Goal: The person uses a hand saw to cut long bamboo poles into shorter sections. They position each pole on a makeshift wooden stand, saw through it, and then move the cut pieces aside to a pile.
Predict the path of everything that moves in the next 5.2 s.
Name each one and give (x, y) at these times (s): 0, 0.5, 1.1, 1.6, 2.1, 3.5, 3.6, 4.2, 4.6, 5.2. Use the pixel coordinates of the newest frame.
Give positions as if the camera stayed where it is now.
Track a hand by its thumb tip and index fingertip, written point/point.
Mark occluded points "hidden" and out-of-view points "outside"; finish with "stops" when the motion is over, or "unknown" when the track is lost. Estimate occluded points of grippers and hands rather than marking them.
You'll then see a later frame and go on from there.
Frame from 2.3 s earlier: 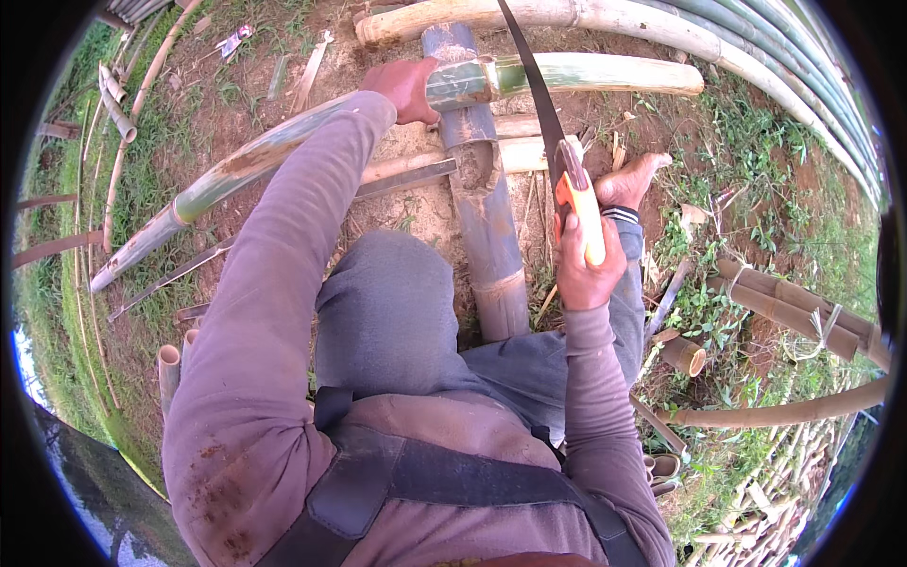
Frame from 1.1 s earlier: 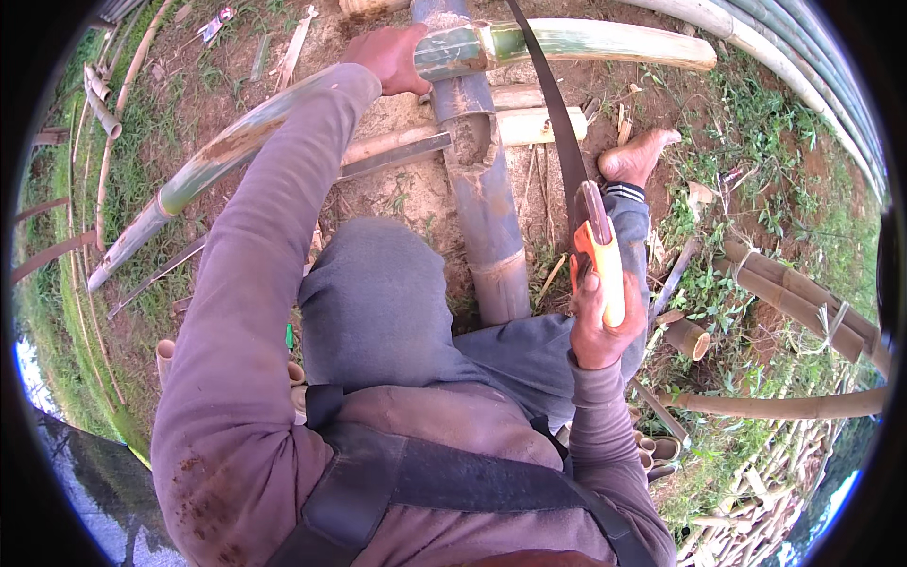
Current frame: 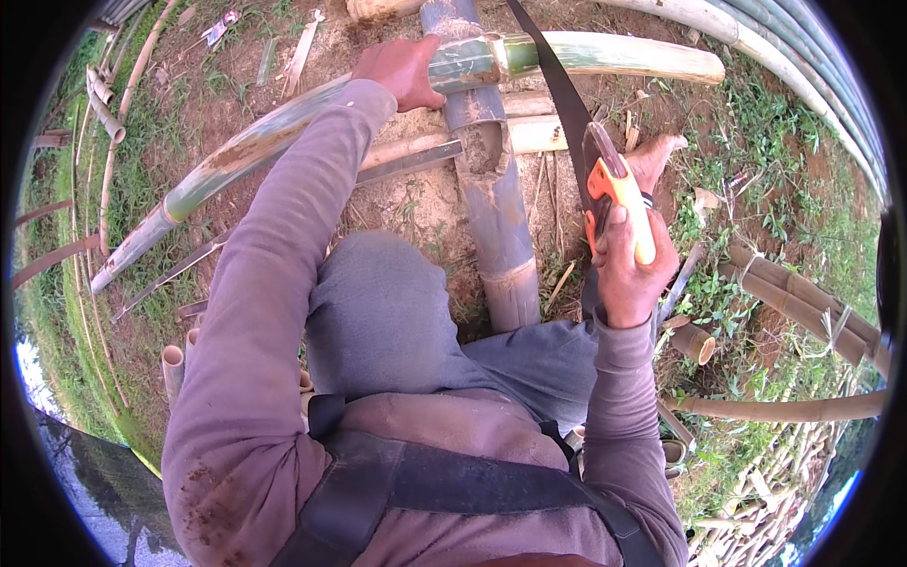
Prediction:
hand saw with orange handle: (585, 142) (566, 114) (571, 110) (557, 89) (547, 140) (565, 192) stops
long green bamboo pole: (276, 130) (281, 140) (286, 134) (269, 131) (244, 141) (320, 143) (332, 140) (465, 80) (462, 99) (323, 165)
short pale bamboo offcut: hidden hidden hidden hidden (615, 78) (622, 85) (615, 130) hidden hidden hidden
left hand: (434, 106)/(429, 55) (435, 106)/(430, 60) (437, 108)/(432, 54) (427, 98)/(428, 41) (419, 90)/(418, 41) (435, 135)/(425, 77) (426, 124)/(417, 74) (447, 119)/(455, 68) (457, 125)/(468, 82) (303, 192)/(295, 184)
right hand: (610, 206)/(610, 211) (591, 171)/(598, 176) (579, 174)/(589, 178) (567, 156)/(578, 160) (561, 197)/(567, 202) (636, 155)/(665, 143) (615, 212)/(650, 192) unknown

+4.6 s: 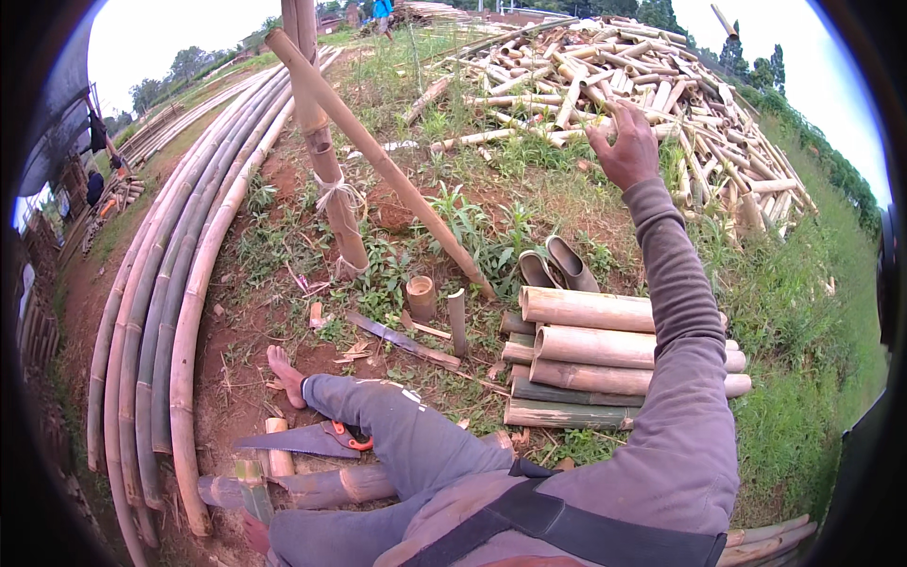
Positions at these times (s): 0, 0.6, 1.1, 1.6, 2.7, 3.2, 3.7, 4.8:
long green bamboo pole: (255, 496) outside outside outside hidden hidden hidden outside
left hand: (274, 502)/(244, 491) outside outside unknown
right hand: (593, 128)/(612, 101) (344, 419)/(324, 407) (309, 523)/(269, 529) (245, 424)/(205, 435) (236, 360)/(198, 338) unknown

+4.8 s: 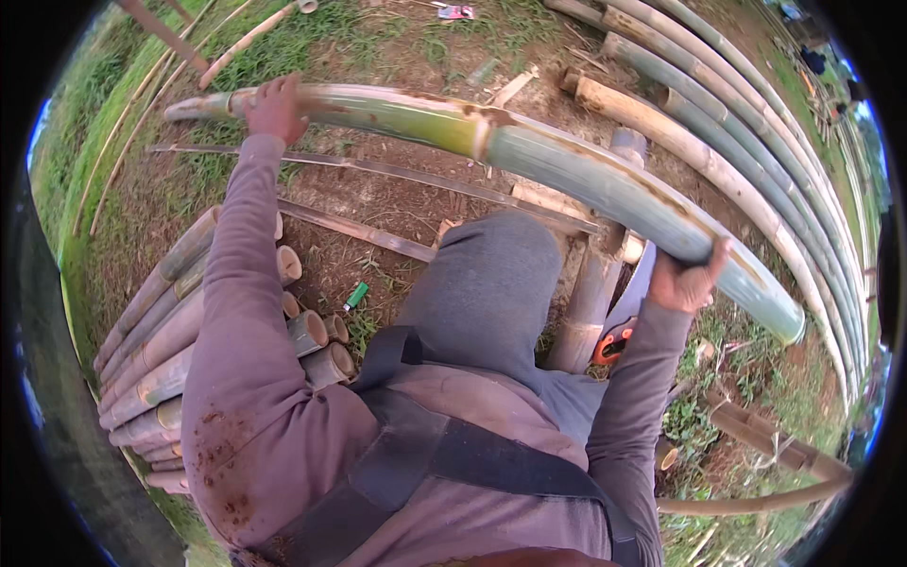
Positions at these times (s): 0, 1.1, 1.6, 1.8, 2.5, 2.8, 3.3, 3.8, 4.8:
long green bamboo pole: (475, 130) (507, 180) (459, 154) stops
long thin bamboo measuring strip: (390, 170) (390, 170) (402, 161) (377, 182) (359, 153) (358, 153) (364, 150) (366, 144) (390, 124)
left hand: (325, 118)/(328, 68) (485, 205)/(504, 177) (446, 181)/(449, 183) (404, 192)/(411, 196) (394, 173)/(400, 176) (403, 177)/(407, 176) (418, 175)/(419, 176) (417, 169)/(419, 170) (426, 146)/(425, 146)
right hand: (738, 265)/(718, 239) (606, 283)/(622, 274) (561, 293)/(570, 274) (546, 276)/(555, 251) (550, 282)/(554, 264) (551, 275)/(556, 250) (564, 267)/(573, 244) (565, 260)/(575, 238) (583, 236)/(590, 213)

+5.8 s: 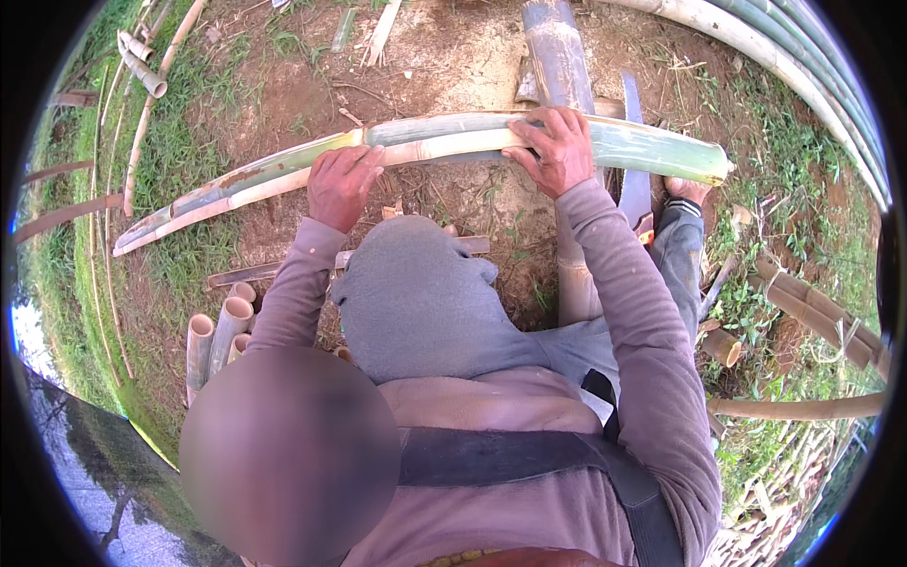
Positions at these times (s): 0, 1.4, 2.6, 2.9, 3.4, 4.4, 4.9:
hand saw with orange handle: (635, 191) (634, 199) (596, 233) (594, 232) (592, 196) (683, 222) (720, 207)
long green bamboo pole: (418, 130) (424, 118) (406, 112) (405, 110) (406, 111) (396, 124) (427, 131)
long thin bamboo measuring strip: (305, 179) (405, 154) (367, 174) (373, 172) (384, 170) (317, 245) (317, 245)
left hand: (378, 172)/(380, 147) (371, 160)/(375, 140) (374, 158)/(378, 139) (375, 158)/(378, 138) (372, 159)/(376, 140) (297, 169)/(306, 173) (300, 146)/(317, 142)
right hand: (511, 153)/(516, 124) (646, 248)/(647, 240) (575, 296)/(591, 297) (577, 294)/(587, 297) (574, 270)/(582, 274) (648, 274)/(658, 277) (683, 255)/(689, 261)

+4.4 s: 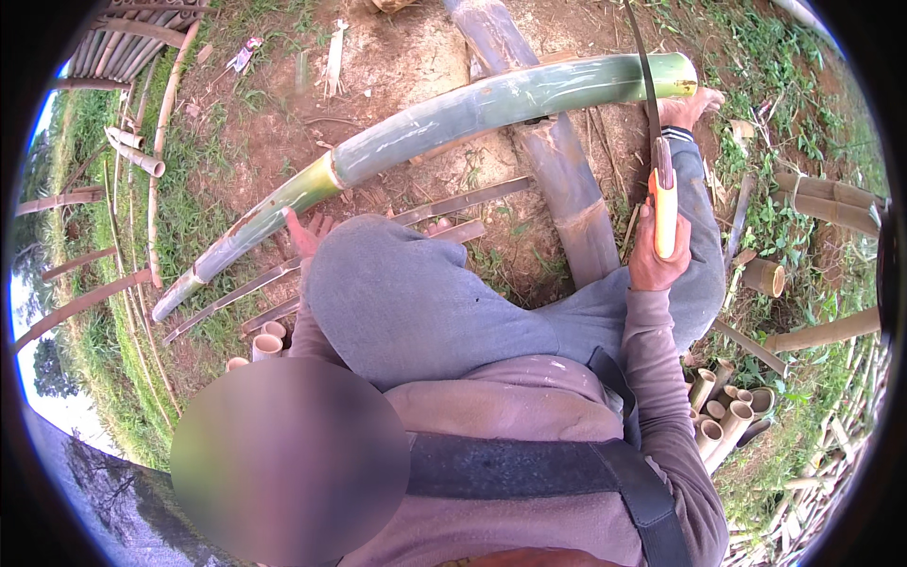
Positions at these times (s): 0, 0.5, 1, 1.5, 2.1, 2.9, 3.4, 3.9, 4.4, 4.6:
hand saw with orange handle: (656, 135) (694, 110) (705, 96) (636, 150) (631, 151) (636, 175) (644, 210) (640, 186) (621, 123) (647, 214)
long green bamboo pole: (383, 146) (416, 138) (433, 128) (404, 138) (396, 143) stops
left hand: (288, 207)/(301, 210) (288, 187)/(305, 180) (383, 169)/(383, 169) (482, 143)/(460, 95) stops
right hand: (645, 206)/(658, 207) (678, 176)/(688, 180) (696, 159)/(708, 162) (651, 240)/(676, 213) (651, 242)/(673, 214) (653, 256)/(674, 224) (660, 302)/(684, 269) (659, 274)/(679, 243) (646, 194)/(662, 169) (664, 319)/(687, 285)

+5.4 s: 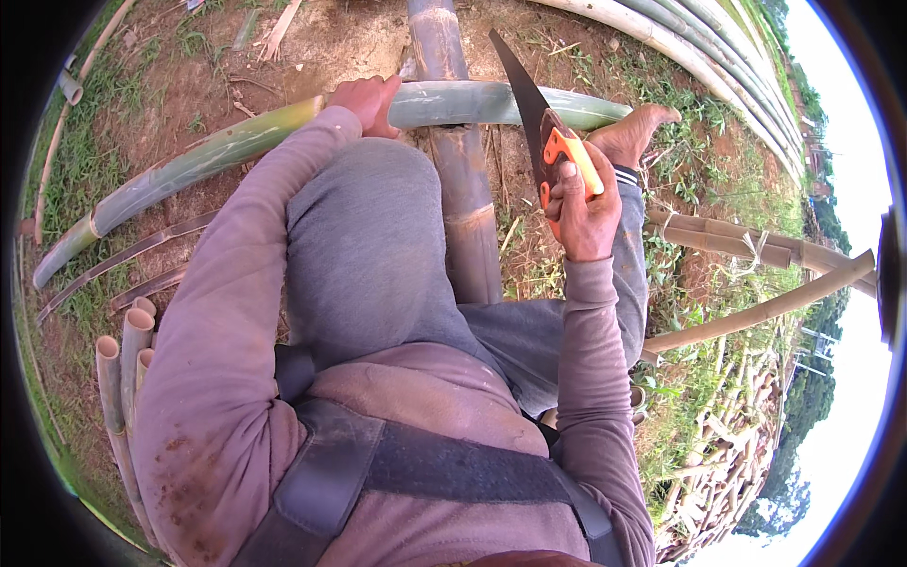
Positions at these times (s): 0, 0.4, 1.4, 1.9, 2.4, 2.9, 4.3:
hand saw with orange handle: (543, 135) (557, 204) (532, 120) (534, 111) (536, 110) (533, 108) (539, 111)
right hand: (565, 164)/(576, 148) (583, 277)/(594, 256) (546, 174)/(557, 159) (547, 150)/(560, 136) (554, 160)/(564, 145) (544, 155)/(557, 139) (554, 170)/(569, 154)

